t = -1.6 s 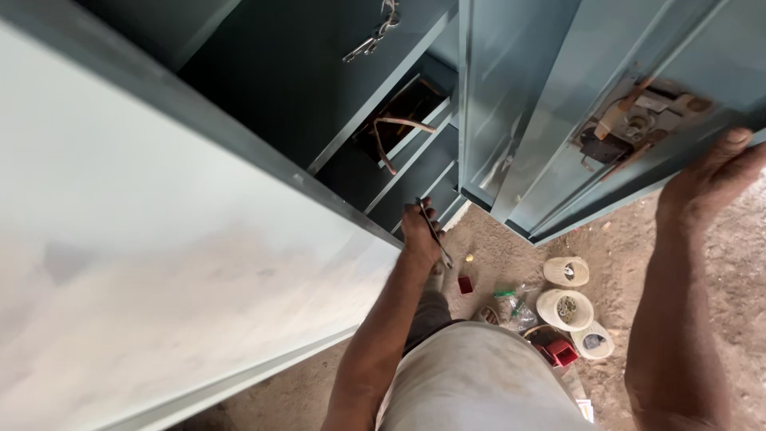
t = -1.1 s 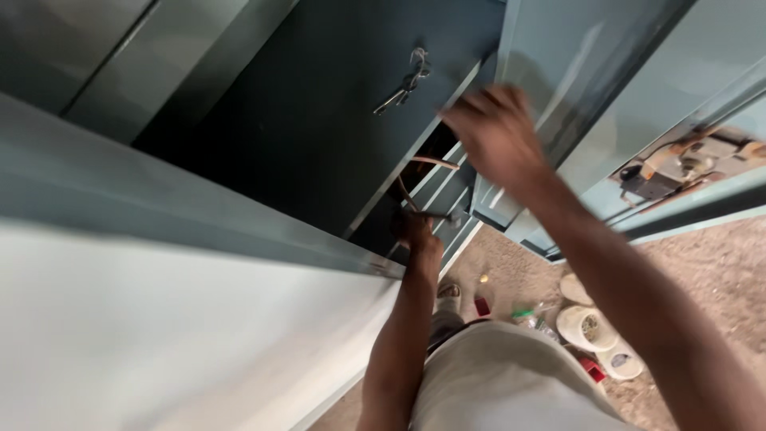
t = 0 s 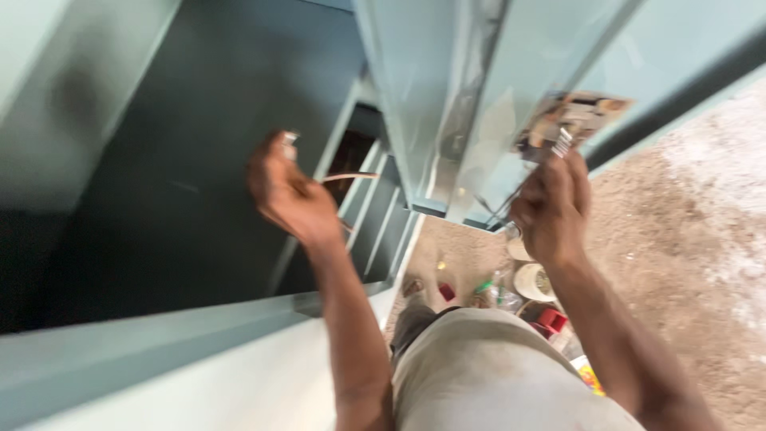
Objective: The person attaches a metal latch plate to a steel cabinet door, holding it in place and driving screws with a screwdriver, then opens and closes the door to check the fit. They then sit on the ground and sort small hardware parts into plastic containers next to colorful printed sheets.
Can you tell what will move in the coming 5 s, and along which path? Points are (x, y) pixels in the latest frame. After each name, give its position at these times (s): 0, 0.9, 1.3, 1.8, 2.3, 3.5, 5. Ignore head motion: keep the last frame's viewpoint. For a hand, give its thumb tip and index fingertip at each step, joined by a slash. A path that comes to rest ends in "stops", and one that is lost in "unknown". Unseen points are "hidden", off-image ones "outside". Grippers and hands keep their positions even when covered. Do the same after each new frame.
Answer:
steel cabinet door: (515, 96) (489, 104) (295, 162) (283, 193) (274, 198) (336, 183) (508, 108)
bunch of keys: (560, 146) (509, 231) (494, 255) (404, 253) (387, 252) (399, 238) hidden
left hand: (294, 167)/(284, 133) (542, 251)/(490, 198) (422, 280)/(419, 274) (375, 280)/(370, 270) (369, 286)/(361, 269) (383, 275)/(375, 256) (560, 217)/(527, 162)
right hand: (557, 163)/(553, 163) (557, 172)/(571, 157) (495, 262)/(494, 247) (416, 255)/(413, 247) (389, 253)/(387, 248) (397, 239)/(404, 253) (543, 135)/(526, 131)

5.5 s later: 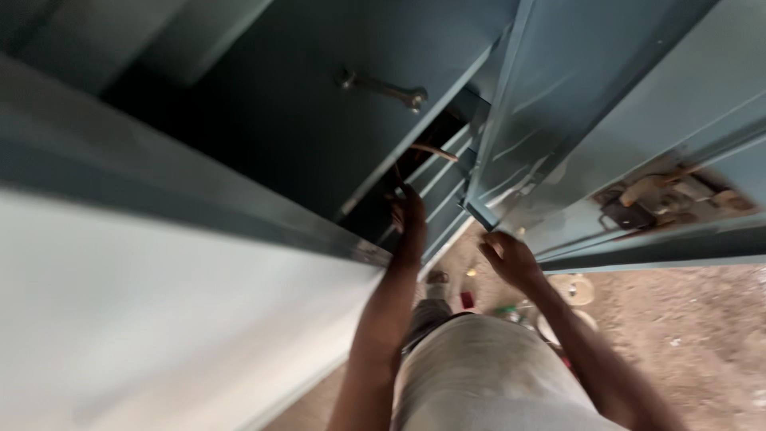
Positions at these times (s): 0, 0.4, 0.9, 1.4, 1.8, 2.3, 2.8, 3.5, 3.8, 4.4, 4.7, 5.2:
bent copper wire: (416, 148) (417, 153) hidden hidden hidden (379, 218) (369, 219) stops
box-shaped metal latch cover plate: (436, 141) (436, 141) (427, 154) (423, 168) (426, 158) (510, 259) (531, 296) (549, 303) (579, 316) (586, 314) (578, 306) (578, 308)
yellow and green screwdriver: hidden hidden hidden (451, 172) (443, 163) (540, 270) (558, 318) (582, 324) (622, 339) (594, 359) (583, 347) (675, 400)
left hand: (404, 176)/(397, 190) (402, 179)/(395, 176) (366, 220)/(370, 218) (366, 217)/(366, 215) (377, 214)/(375, 211) (400, 188)/(401, 193) (401, 185)/(397, 186) (502, 271)/(547, 298) (530, 271)/(589, 297) (551, 272)/(601, 299) (546, 267)/(598, 294) (544, 261)/(594, 281)
right hand: (475, 241)/(480, 233) (441, 155)/(440, 149) (452, 105)/(423, 97) (438, 119)/(466, 122) (430, 158)/(446, 146) (530, 272)/(535, 250) (551, 326)/(560, 308) (577, 331)/(583, 317) (605, 341)/(611, 334) (582, 364)/(596, 365) (571, 355)/(591, 356) (645, 372)/(645, 364)

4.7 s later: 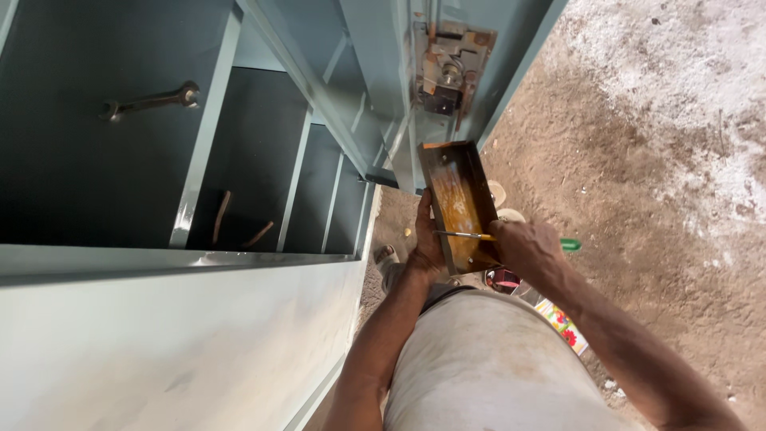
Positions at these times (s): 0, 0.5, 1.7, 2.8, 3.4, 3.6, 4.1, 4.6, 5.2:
box-shaped metal latch cover plate: (461, 206) (456, 206) (464, 95) (460, 50) (445, 42) (444, 32) (456, 38) (462, 12) (468, 17)
yellow and green screwdriver: (491, 238) (555, 234) (527, 83) (496, 66) (499, 54) (509, 43) (534, 110) (516, 100) (504, 92)
small screw: hidden hidden hidden hidden hidden hidden hidden (491, 86) (480, 71)
left hand: (425, 190)/(473, 187) (417, 185)/(461, 178) (488, 130)/(418, 86) (474, 81)/(429, 64) (438, 110)/(436, 87) (440, 106)/(434, 82) (447, 75)/(439, 57) (452, 62)/(445, 39) (460, 62)/(454, 38)
right hand: (485, 250)/(501, 241) (527, 227)/(522, 221) (505, 75)/(509, 68) (470, 56)/(478, 59) (467, 49)/(466, 43) (479, 33)/(477, 35) (511, 89)/(503, 94) (487, 93)/(489, 81) (479, 81)/(486, 69)

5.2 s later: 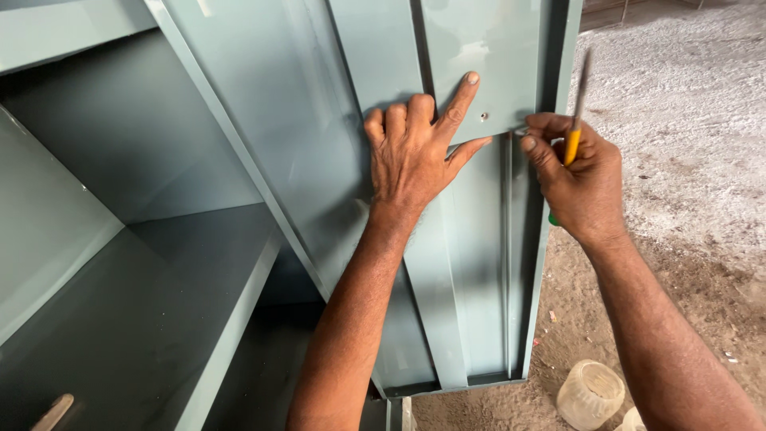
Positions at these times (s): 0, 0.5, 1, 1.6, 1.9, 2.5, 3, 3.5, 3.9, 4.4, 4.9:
box-shaped metal latch cover plate: (481, 57) (483, 50) (487, 39) (475, 11) (481, 20) (485, 27) (487, 37) stops
yellow and green screwdriver: (572, 145) (536, 128) (497, 142) (488, 147) (492, 145) (492, 151) (491, 153) (495, 152) (495, 147) (569, 133) (518, 140)
small screw: (521, 132) (488, 118) hidden hidden hidden hidden hidden hidden hidden hidden hidden
right hand: (526, 142)/(528, 129) (494, 126)/(497, 115) (503, 131)/(488, 115) (492, 137)/(483, 113) (494, 132)/(488, 113) (485, 128)/(495, 113) (483, 130)/(493, 115) (480, 127)/(493, 116) (482, 125)/(497, 112) (520, 111)/(524, 113) (501, 126)/(495, 117)

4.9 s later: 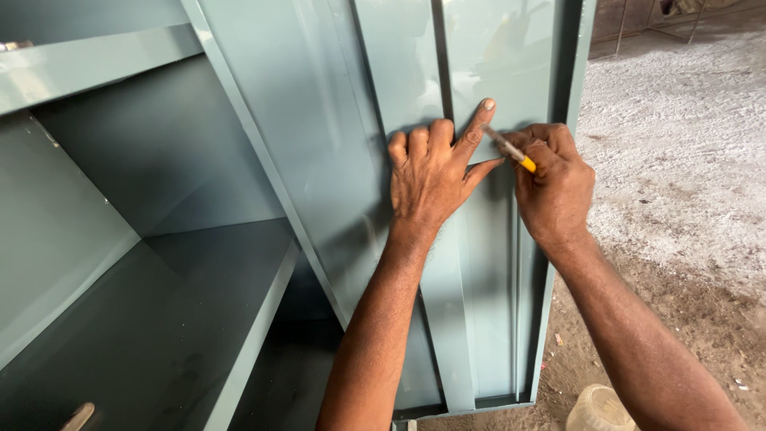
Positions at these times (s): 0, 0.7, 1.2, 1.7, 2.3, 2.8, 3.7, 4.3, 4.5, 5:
box-shaped metal latch cover plate: (498, 68) (500, 71) (499, 73) (499, 73) (498, 74) (499, 74) (499, 75) (500, 52) (491, 42) (488, 33)
yellow and green screwdriver: (528, 164) (511, 173) (508, 174) (505, 176) (509, 177) (504, 173) (509, 178) (514, 139) (487, 141) (510, 126)
left hand: (495, 161)/(489, 103) (495, 164)/(489, 105) (494, 162)/(488, 104) (492, 155)/(488, 104) (495, 161)/(487, 105) (486, 154)/(489, 103) (491, 158)/(489, 103) (487, 161)/(463, 107) (475, 157)/(434, 104) (483, 84)/(464, 81)
right hand: (511, 151)/(506, 142) (497, 149)/(509, 139) (495, 152)/(506, 139) (490, 146)/(507, 143) (491, 151)/(504, 143) (488, 145)/(510, 150) (490, 154)/(515, 148) (484, 137)/(486, 128) (483, 146)/(468, 121) (477, 124)/(475, 108)

